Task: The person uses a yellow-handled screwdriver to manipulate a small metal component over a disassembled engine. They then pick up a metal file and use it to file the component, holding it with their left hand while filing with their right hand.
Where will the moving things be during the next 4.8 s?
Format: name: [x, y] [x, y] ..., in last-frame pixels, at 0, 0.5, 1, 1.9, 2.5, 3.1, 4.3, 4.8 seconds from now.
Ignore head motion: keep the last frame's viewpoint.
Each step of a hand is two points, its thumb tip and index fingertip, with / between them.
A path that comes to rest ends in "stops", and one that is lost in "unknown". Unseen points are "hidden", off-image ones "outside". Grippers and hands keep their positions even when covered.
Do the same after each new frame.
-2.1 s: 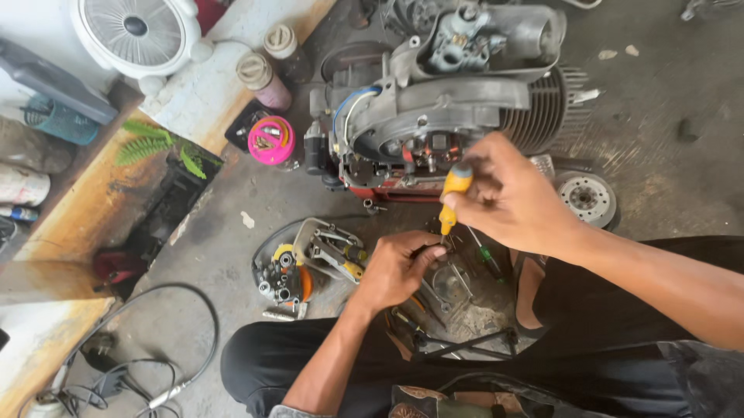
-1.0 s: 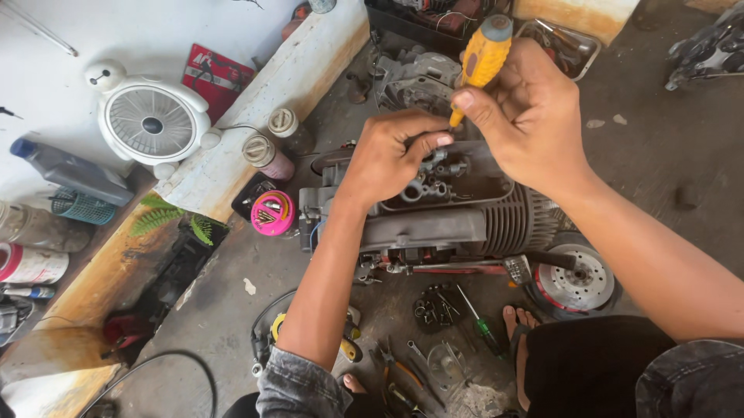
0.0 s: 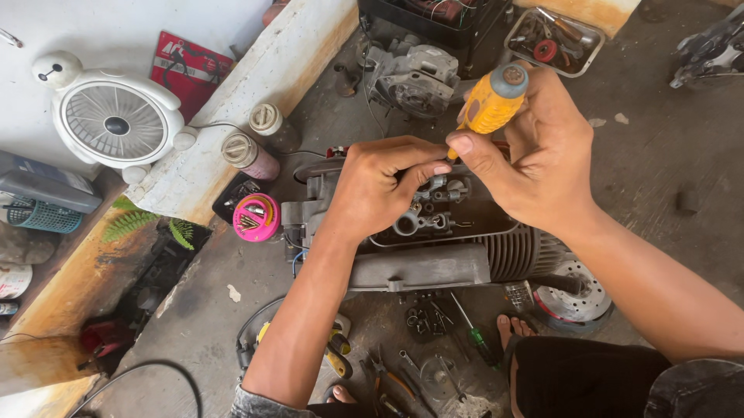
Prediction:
yellow-handled screwdriver: [486, 111] [486, 116] [486, 106] [484, 100] [479, 102] [470, 108] [473, 104] [470, 102]
left hand: [446, 165]/[448, 164] [439, 162]/[440, 169] [444, 167]/[450, 164] [443, 164]/[441, 167] [443, 164]/[456, 145] [445, 167]/[449, 159] [447, 163]/[456, 148] [446, 162]/[457, 155]
right hand: [461, 138]/[484, 111] [441, 128]/[442, 155] [437, 116]/[462, 138] [436, 133]/[463, 141] [450, 148]/[456, 124] [446, 159]/[449, 134] [472, 140]/[448, 116] [471, 143]/[432, 119]

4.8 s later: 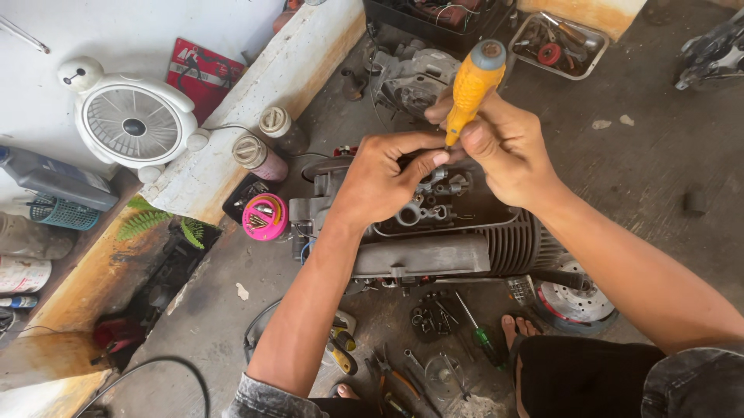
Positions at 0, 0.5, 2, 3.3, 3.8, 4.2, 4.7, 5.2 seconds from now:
left hand: [448, 154]/[458, 148] [447, 149]/[456, 137] [444, 151]/[457, 141] [445, 152]/[459, 138] [444, 154]/[460, 143] [445, 154]/[455, 144] [443, 158]/[453, 149] [432, 158]/[451, 145]
right hand: [470, 133]/[434, 114] [462, 127]/[444, 106] [447, 137]/[437, 121] [455, 133]/[449, 126] [456, 134]/[450, 125] [445, 141]/[448, 120] [446, 147]/[444, 124] [457, 135]/[450, 133]

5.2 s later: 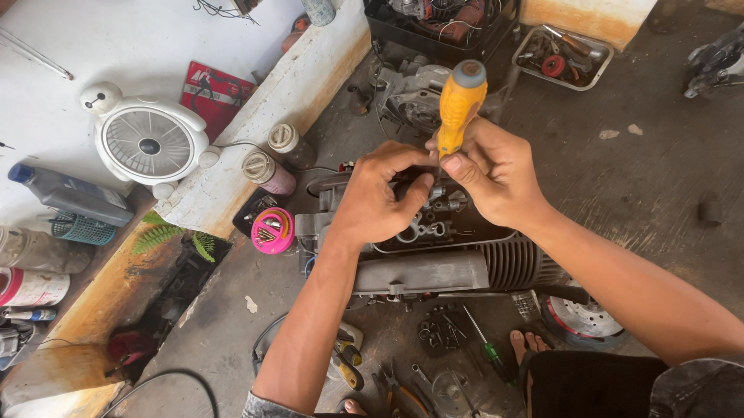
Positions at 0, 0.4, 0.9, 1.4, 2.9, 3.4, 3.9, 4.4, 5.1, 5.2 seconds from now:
yellow-handled screwdriver: [457, 113] [507, 123] [495, 113] [459, 116] [458, 111] [455, 111] [457, 109] [467, 102] [443, 106] [441, 110]
left hand: [426, 177]/[444, 164] [428, 180]/[442, 172] [437, 174]/[444, 171] [436, 177]/[446, 166] [443, 182]/[435, 176] [439, 179]/[436, 174] [444, 182]/[444, 175] [442, 179]/[436, 177] stops
right hand: [449, 155]/[442, 153] [437, 163]/[432, 155] [449, 153]/[428, 113] [443, 156]/[434, 160] [441, 161]/[438, 144] [446, 159]/[437, 150] [444, 162]/[428, 155] [446, 161]/[435, 157] [444, 159]/[433, 146] [445, 161]/[442, 142]

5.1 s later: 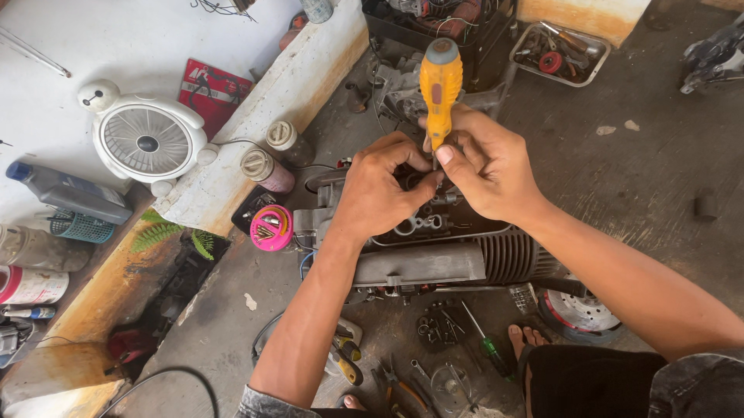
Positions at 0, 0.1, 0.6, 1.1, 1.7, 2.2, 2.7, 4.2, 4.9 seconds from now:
yellow-handled screwdriver: [439, 98] [438, 102] [466, 107] [460, 101] [472, 94] [469, 118] [414, 359] [451, 316] [450, 315]
left hand: [440, 172]/[430, 170] [439, 171]/[429, 169] [435, 168]/[438, 159] [437, 180]/[432, 174] [435, 173]/[437, 169] [435, 161]/[436, 159] [410, 350]/[413, 348] [442, 323]/[441, 318] [438, 319]/[438, 316]
right hand: [440, 151]/[430, 138] [441, 153]/[439, 134] [438, 151]/[436, 139] [440, 148]/[439, 140] [449, 143]/[445, 138] [447, 147]/[441, 146] [415, 405]/[405, 358] [461, 334]/[463, 322] [461, 333]/[463, 321]

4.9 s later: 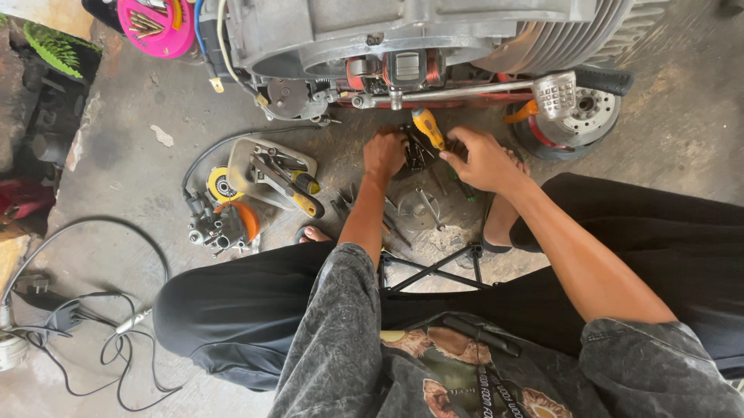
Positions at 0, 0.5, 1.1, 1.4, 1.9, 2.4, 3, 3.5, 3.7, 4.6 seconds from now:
yellow-handled screwdriver: [431, 132] [444, 137] [450, 146] [451, 148] [449, 148] [448, 146] [419, 146] [406, 154] [410, 150] [417, 139]
left hand: [406, 143]/[405, 140] [373, 146]/[374, 142] [376, 166]/[378, 160] [379, 167]/[383, 162] [381, 170]/[386, 166] [389, 173]/[392, 172] [397, 173]/[396, 170] [394, 172]/[393, 169] [394, 171]/[393, 167] [400, 162]/[401, 158]
right hand: [443, 153]/[446, 139] [448, 162]/[450, 135] [452, 167]/[453, 143] [452, 169]/[454, 152] [451, 168]/[452, 153] [452, 164]/[451, 153] [413, 156]/[418, 144] [414, 160]/[418, 152] [412, 159]/[417, 148] [405, 156]/[418, 154]

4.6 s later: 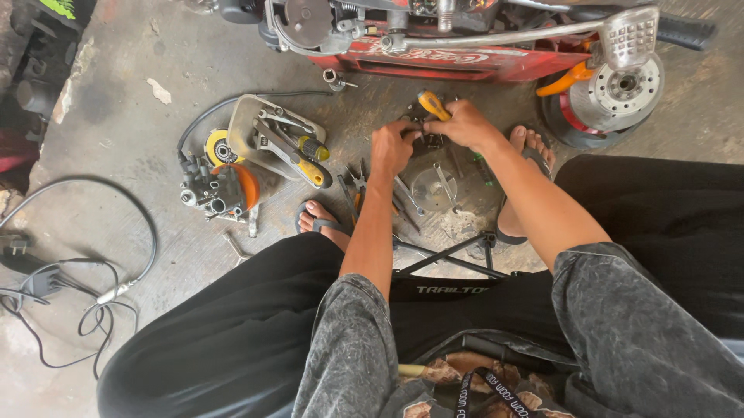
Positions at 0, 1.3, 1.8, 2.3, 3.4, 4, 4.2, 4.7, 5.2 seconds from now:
yellow-handled screwdriver: [437, 108] [456, 93] [456, 90] [453, 98] [668, 177] hidden hidden hidden hidden
left hand: [418, 131]/[419, 127] [430, 115]/[430, 112] [428, 118]/[430, 107] [419, 117]/[418, 111] [574, 254]/[576, 245] unknown
right hand: [423, 126]/[437, 125] [444, 103]/[453, 115] [446, 102]/[453, 114] [444, 111]/[456, 113] [626, 220]/[714, 63] unknown

